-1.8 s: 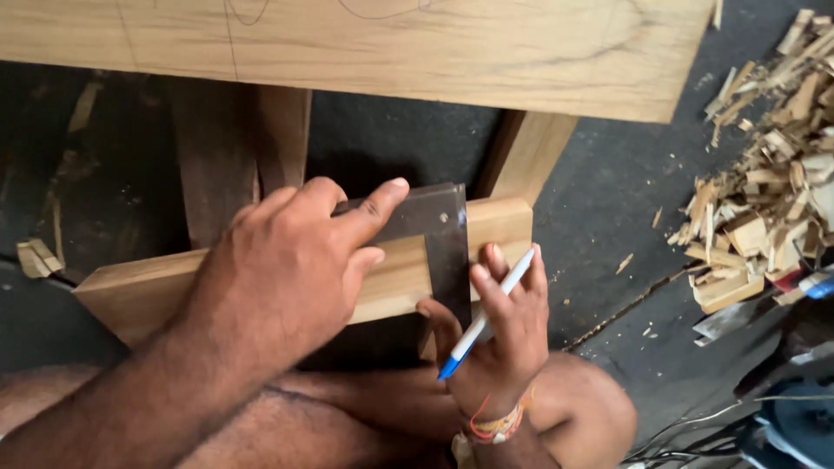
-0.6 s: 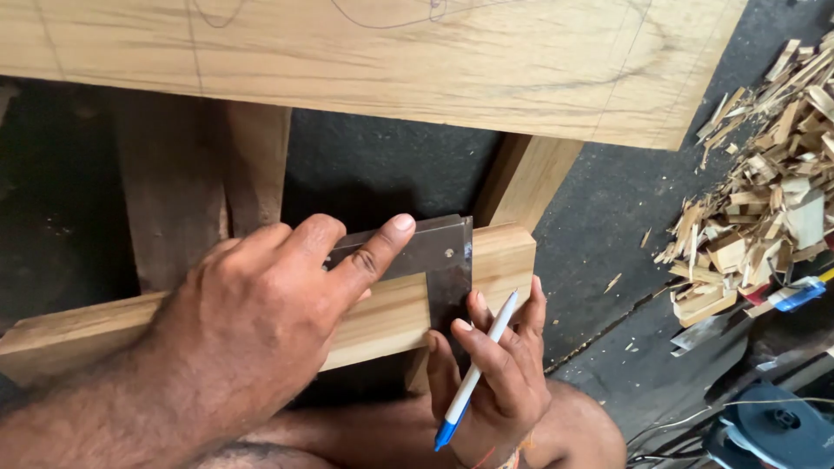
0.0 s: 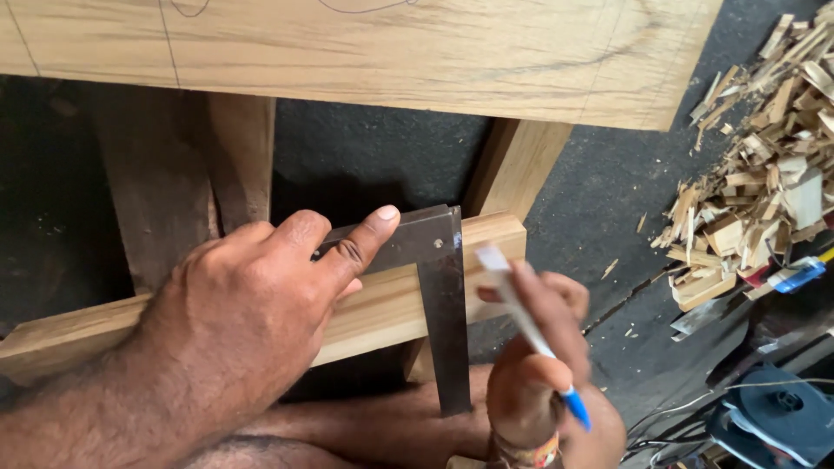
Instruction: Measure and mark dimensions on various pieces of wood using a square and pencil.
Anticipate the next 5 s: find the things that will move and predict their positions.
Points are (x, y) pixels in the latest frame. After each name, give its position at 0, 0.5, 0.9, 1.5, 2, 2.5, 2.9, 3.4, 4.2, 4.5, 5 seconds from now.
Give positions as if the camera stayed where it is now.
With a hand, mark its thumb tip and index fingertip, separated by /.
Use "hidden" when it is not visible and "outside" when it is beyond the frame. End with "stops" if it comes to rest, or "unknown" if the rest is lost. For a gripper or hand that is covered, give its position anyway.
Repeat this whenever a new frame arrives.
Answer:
metal try square: (435, 258) (423, 258) (419, 273) (594, 281) (685, 270) (646, 269) (468, 301) (419, 221) (408, 229) stops
white and blue pen: (534, 339) (510, 346) (561, 419) (569, 381) (590, 319) (564, 313) (419, 348) (493, 344) (526, 375) (523, 364) (477, 345)
short streaked wooden plank: (287, 306) (279, 317) (275, 361) (297, 389) (262, 376) (299, 198) (282, 303) stops
left hand: (347, 297)/(389, 224) (345, 289)/(372, 207) (336, 299)/(365, 219) (341, 320)/(325, 215) (267, 339)/(252, 275) (256, 200)/(271, 198) (380, 285)/(392, 241) (344, 196)/(353, 135) (354, 196)/(380, 150) stops
right hand: (562, 380)/(529, 271) (488, 335)/(479, 272) (531, 383)/(531, 346) (559, 383)/(603, 374) (572, 316)/(608, 295) (535, 310)/(589, 300) (402, 359)/(464, 339) (476, 343)/(534, 326) (528, 360)/(529, 317) (527, 352)/(519, 300) (475, 342)/(484, 293)

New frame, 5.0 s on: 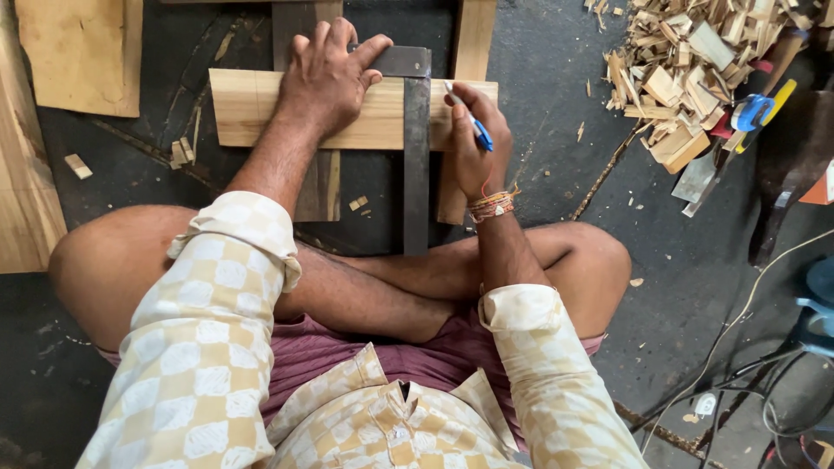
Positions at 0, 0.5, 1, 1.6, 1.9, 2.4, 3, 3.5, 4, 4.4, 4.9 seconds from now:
metal try square: (414, 89) (414, 87) (412, 90) (514, 56) (556, 61) (468, 82) (421, 115) (420, 125) (422, 123) (422, 125) (415, 112)
white and blue pen: (470, 120) (458, 113) (508, 169) (525, 153) (543, 160) (483, 175) (502, 135) (503, 112) (459, 139) (455, 148) (474, 155)
short streaked wooden plank: (354, 112) (354, 112) (354, 112) (344, 113) (350, 89) (360, 123) (360, 137) (376, 150) (378, 157) stops
left hand: (379, 74)/(385, 40) (379, 72)/(382, 39) (378, 73)/(380, 40) (393, 116)/(368, 82) (380, 81)/(381, 77) (417, 113)/(399, 66) (393, 109)/(380, 74) (379, 142)/(373, 98) (386, 145)/(383, 100) stops
right hand: (464, 105)/(461, 82) (443, 98)/(444, 81) (481, 147)/(472, 135) (496, 156)/(525, 122) (507, 156)/(542, 127) (455, 187)/(490, 150) (470, 133)/(514, 110) (467, 122)/(506, 88) (420, 161)/(448, 130) (426, 170)/(442, 136) (475, 164)/(474, 141)

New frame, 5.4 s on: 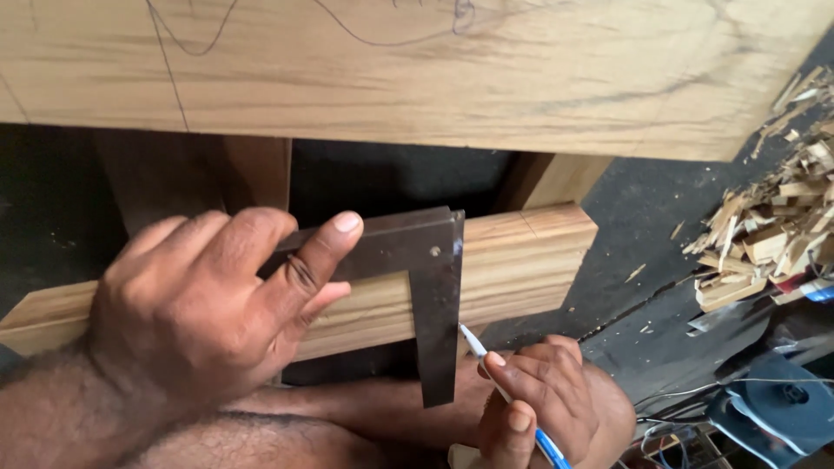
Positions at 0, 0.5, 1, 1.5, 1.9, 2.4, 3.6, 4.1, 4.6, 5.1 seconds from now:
metal try square: (433, 267) (438, 258) (498, 266) (494, 281) (502, 275) (505, 239) (514, 208) (539, 243) (677, 293) (509, 255)
white and blue pen: (515, 397) (509, 368) (526, 364) (527, 371) (567, 379) (636, 411) (611, 382) (529, 374) (569, 378) (486, 395)
short streaked wooden plank: (326, 293) (336, 300) (331, 311) (337, 312) (341, 309) (348, 299) (341, 261) (329, 269) (314, 245) (346, 261)
left hand: (338, 292)/(359, 211) (346, 274)/(352, 200) (392, 288)/(438, 217) (374, 295)/(428, 241) (370, 267)/(436, 229) (407, 250)/(421, 182) (437, 217)/(438, 151) (438, 233)/(438, 141) (309, 286)/(359, 192) (402, 275)/(489, 173)
right hand: (520, 388)/(495, 353) (454, 353)/(507, 323) (443, 340)/(525, 319) (467, 343)/(528, 331) (570, 396)/(557, 324) (620, 382)/(621, 349) (608, 359)/(607, 350) (474, 366)/(562, 350) (527, 371)/(617, 354) (443, 388)/(515, 371)

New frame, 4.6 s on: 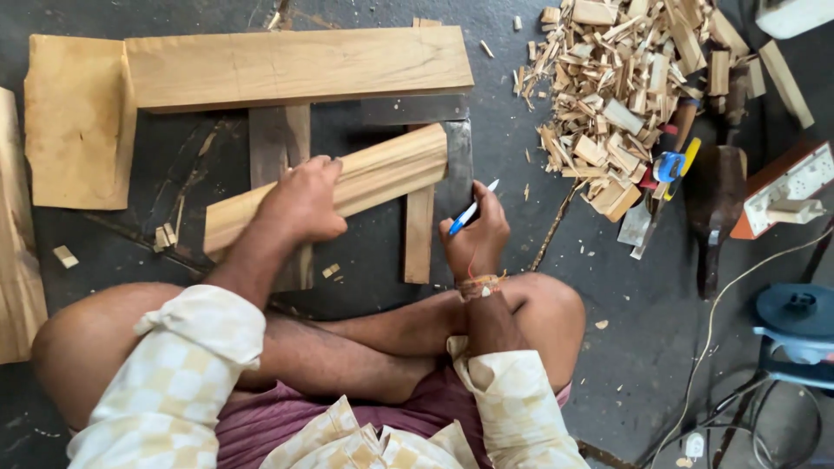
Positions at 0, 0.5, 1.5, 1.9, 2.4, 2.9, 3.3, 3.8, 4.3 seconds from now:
metal try square: (455, 133) (387, 146) (385, 146) (385, 144) (385, 143) (384, 143) (494, 103) (545, 140) (520, 131)
white and blue pen: (472, 210) (425, 220) (458, 166) (437, 149) (428, 148) (443, 203) (512, 200) (549, 178) (544, 169)
short streaked wooden plank: (328, 190) (334, 166) (332, 160) (330, 160) (330, 159) (330, 163) (337, 173) (351, 200) (343, 206)
left hand: (332, 215)/(337, 161) (361, 178)/(353, 109) (351, 146)/(360, 108) (350, 147)/(360, 109) (348, 145)/(358, 107) (349, 148)/(359, 110) (355, 185)/(320, 101) (343, 238)/(362, 166) (344, 220)/(334, 143)
right hand: (450, 217)/(475, 180) (408, 233)/(420, 190) (445, 154)/(445, 134) (420, 142)/(423, 116) (413, 143)/(414, 118) (428, 183)/(433, 165) (479, 194)/(505, 164) (524, 186)/(543, 176) (538, 153)/(541, 151)

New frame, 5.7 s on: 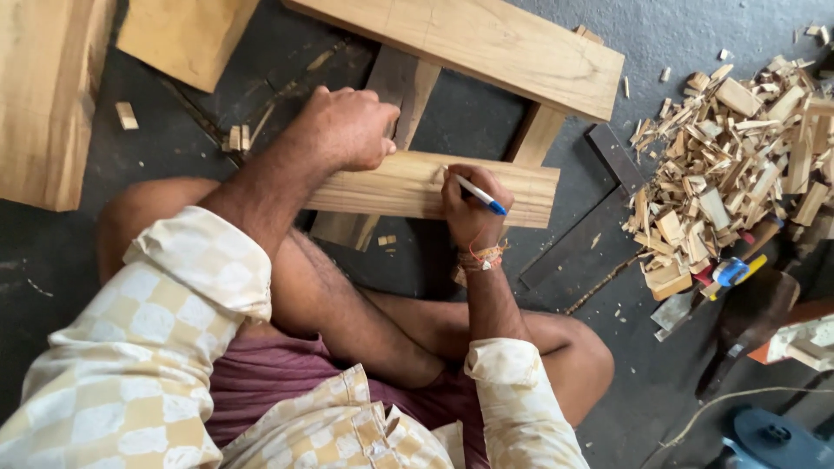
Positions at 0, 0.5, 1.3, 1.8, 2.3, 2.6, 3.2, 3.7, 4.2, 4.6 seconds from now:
white and blue pen: (476, 191) (484, 197) (558, 195) (613, 228) (592, 208) (585, 208) (580, 192) (509, 169) (565, 173) (546, 181)
short streaked wooden plank: (420, 186) (418, 184) (415, 172) (330, 53) (22, 42) outside (28, 86) (25, 127) (31, 141) (31, 141)
left hand: (393, 156)/(388, 121) (390, 155)/(385, 123) (411, 215)/(442, 123) (346, 108)/outside (99, 80)/outside (133, 38)/outside (110, 114)/outside (88, 54)/outside outside outside
right hand: (452, 171)/(454, 168) (457, 178)/(459, 173) (536, 169)/(531, 168) (600, 195)/(599, 192) (574, 178)/(575, 175) (565, 178)/(567, 176) (555, 163)/(560, 158) (496, 155)/(513, 135) (527, 171)/(555, 162) (525, 172)/(549, 159)

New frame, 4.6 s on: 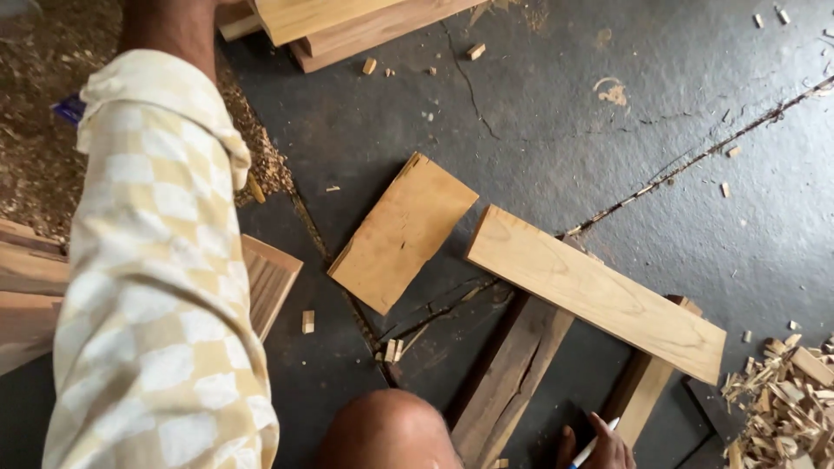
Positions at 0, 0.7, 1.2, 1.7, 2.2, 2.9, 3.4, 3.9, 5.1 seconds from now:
white and blue pen: (594, 443) (577, 452) (580, 447) outside outside outside outside outside outside
pale wide wooden plank: hidden (370, 15) (426, 151) (365, 133) (346, 167) (547, 442) (558, 437) (531, 418) (545, 443)
yellowish wooden plank: hidden (419, 64) (406, 236) (357, 297) stops
pinkish-brown wooden plank: hidden hidden (473, 102) (337, 270) stops
left hand: (292, 1)/outside (360, 126)/(286, 46) (370, 269)/(316, 221) (334, 220)/(266, 159) (275, 272)/(306, 267) (444, 446)/(507, 366) (476, 341)/(454, 351) (453, 344)/(442, 337) (455, 379)/(453, 334)
right hand: (572, 425)/(597, 419) (562, 432)/(580, 422) (565, 435)/(583, 424) (560, 448)/(576, 440) (556, 453)/(570, 444) outside outside outside/(577, 463) outside

